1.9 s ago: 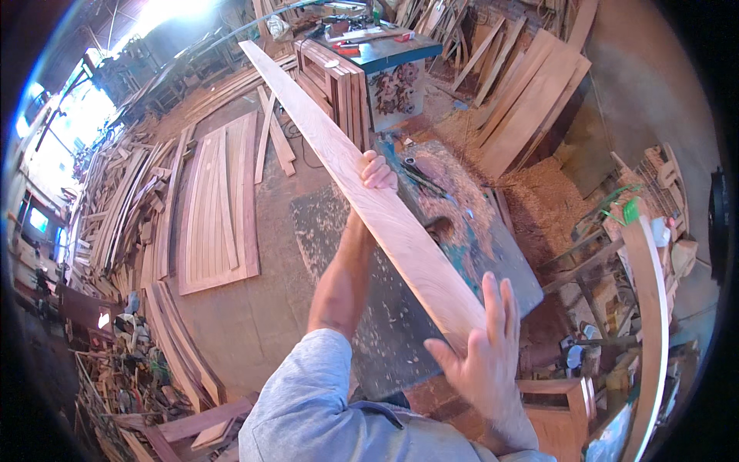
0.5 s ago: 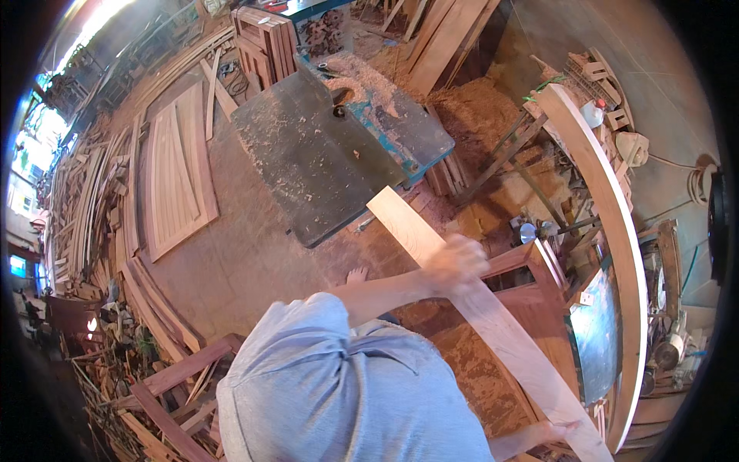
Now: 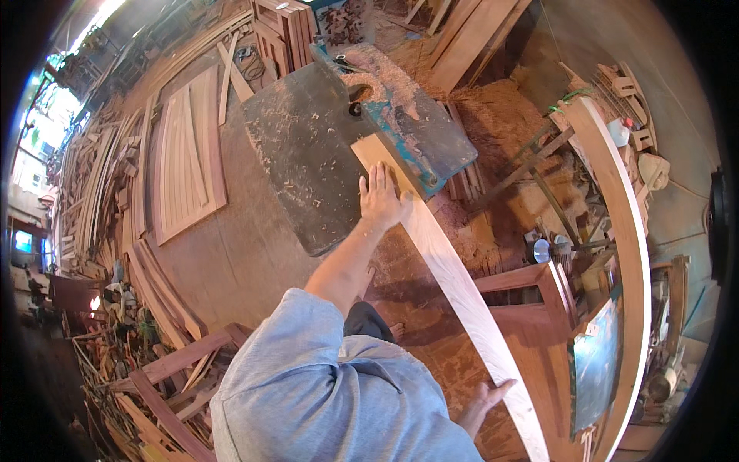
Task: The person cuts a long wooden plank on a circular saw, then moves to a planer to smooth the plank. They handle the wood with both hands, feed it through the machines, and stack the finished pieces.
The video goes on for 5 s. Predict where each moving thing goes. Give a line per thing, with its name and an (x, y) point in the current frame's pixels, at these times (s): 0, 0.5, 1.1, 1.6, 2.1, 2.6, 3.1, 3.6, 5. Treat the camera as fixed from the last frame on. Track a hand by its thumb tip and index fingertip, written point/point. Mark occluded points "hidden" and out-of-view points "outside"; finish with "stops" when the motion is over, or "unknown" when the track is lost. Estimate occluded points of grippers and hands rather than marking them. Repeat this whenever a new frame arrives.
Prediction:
long light wooden plank: (479, 326) (463, 300) (451, 282) (439, 266) (429, 230) (400, 187) (387, 165) (374, 146) (372, 157)
left hand: (406, 192)/(384, 166) (383, 159)/(363, 137) (376, 151)/(357, 130) (362, 134)/(345, 114) (358, 131)/(343, 111) (342, 108)/(328, 92) (330, 93)/(316, 78) (370, 180)/(354, 155) (360, 137)/(342, 118)
right hand: (517, 382)/(511, 370) (499, 354)/(493, 343) (494, 348)/(487, 338) (450, 318)/(441, 313) (382, 200)/(388, 195) (360, 168)/(366, 170) (344, 147)/(351, 150) (327, 121)/(333, 120) (384, 207)/(392, 208)

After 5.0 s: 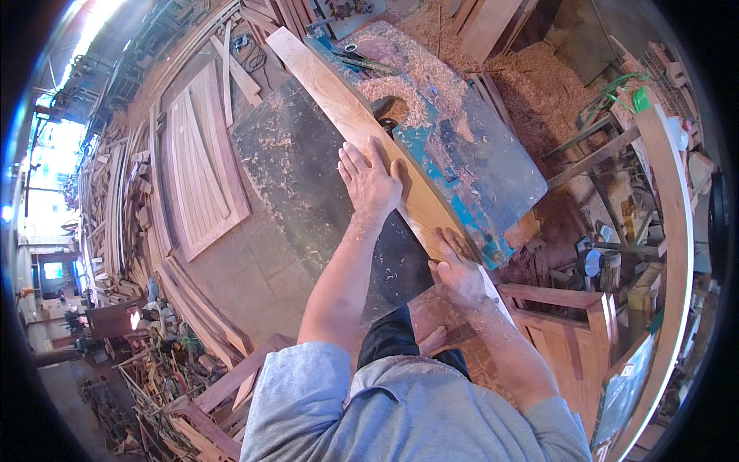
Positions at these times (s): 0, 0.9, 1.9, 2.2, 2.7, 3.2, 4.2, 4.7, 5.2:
long light wooden plank: (413, 194) (380, 151) (353, 114) (337, 96) (346, 105) (347, 106) (343, 106) (323, 85) (308, 71)
left hand: (394, 162)/(367, 137) (348, 117)/(330, 103) (417, 202)/(382, 171) (395, 174)/(363, 145) (386, 153)/(361, 130) (375, 137)/(352, 117) (422, 245)/(400, 217) (421, 206)/(394, 178) (392, 171)/(366, 144)
right hand: (433, 265)/(442, 262) (385, 195)/(391, 189) (334, 130)/(339, 122) (322, 117)/(324, 109) (372, 199)/(380, 181) (424, 246)/(432, 247) (359, 164)/(361, 156) (341, 140)/(340, 130) (320, 115)/(318, 110)

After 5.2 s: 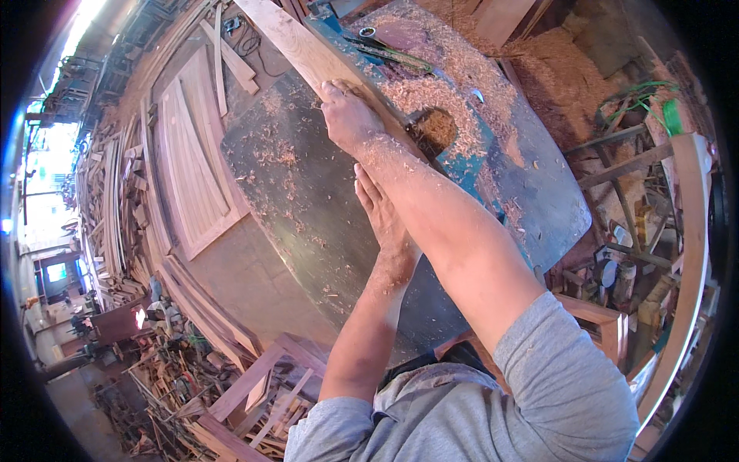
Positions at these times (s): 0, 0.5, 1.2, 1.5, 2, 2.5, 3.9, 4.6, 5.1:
long light wooden plank: (309, 58) (327, 78) (323, 70) (308, 53) (292, 37) (263, 18) (183, 175) stops
left hand: (421, 192)/(390, 158) (410, 167)/(379, 138) (397, 148)/(369, 121) (370, 115)/(342, 93) (332, 73)/(310, 58) (321, 57)/(300, 45) (291, 374)/(292, 373) (175, 281)/(178, 281) (177, 256)/(181, 258)
right hand: (328, 115)/(325, 108) (382, 249)/(398, 231) (436, 260)/(437, 245) (412, 220)/(411, 191) (364, 165)/(370, 157) (352, 136)/(351, 113) (274, 238)/(285, 240) (313, 150)/(317, 153) (354, 174)/(354, 175)

